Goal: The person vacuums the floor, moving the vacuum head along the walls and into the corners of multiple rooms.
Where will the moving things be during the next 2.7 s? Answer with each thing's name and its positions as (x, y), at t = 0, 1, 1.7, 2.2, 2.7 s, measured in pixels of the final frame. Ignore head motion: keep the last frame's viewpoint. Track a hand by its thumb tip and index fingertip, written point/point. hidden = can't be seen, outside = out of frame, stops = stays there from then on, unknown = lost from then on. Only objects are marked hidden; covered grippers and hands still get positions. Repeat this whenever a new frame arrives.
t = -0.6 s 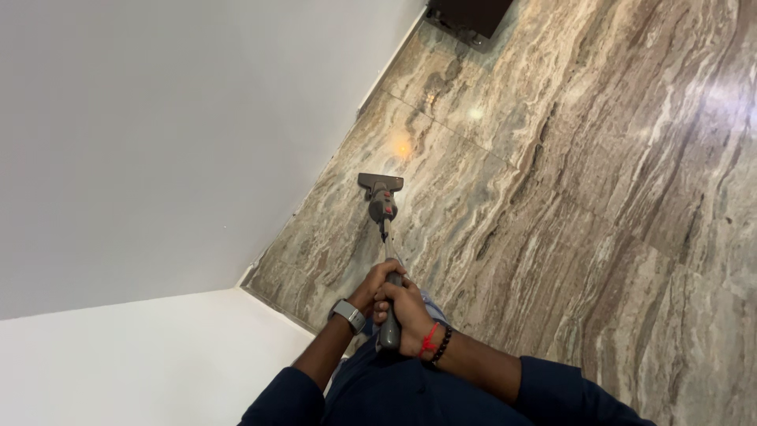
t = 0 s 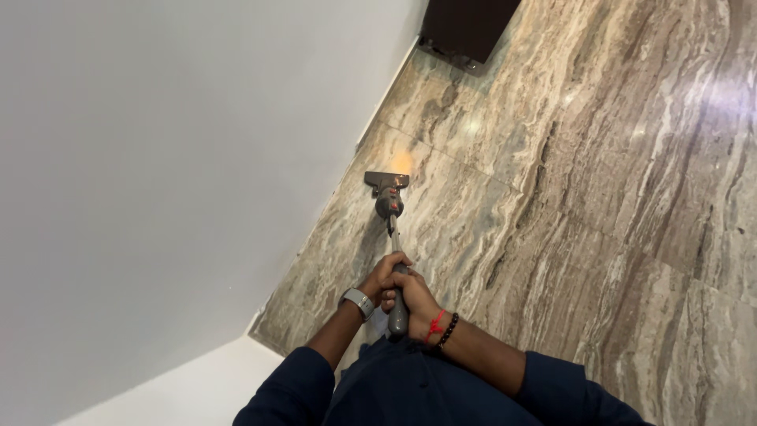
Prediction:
gray stick vacuum cleaner: (392, 228) (399, 154) (393, 92) (425, 49) (445, 19)
left hand: (406, 258)/(409, 273) (408, 184)/(408, 198) (395, 124)/(391, 140) (427, 84)/(427, 97) (447, 49)/(445, 63)
right hand: (386, 281)/(393, 273) (389, 190)/(393, 187) (369, 131)/(377, 129) (407, 80)/(416, 81) (429, 57)/(435, 54)

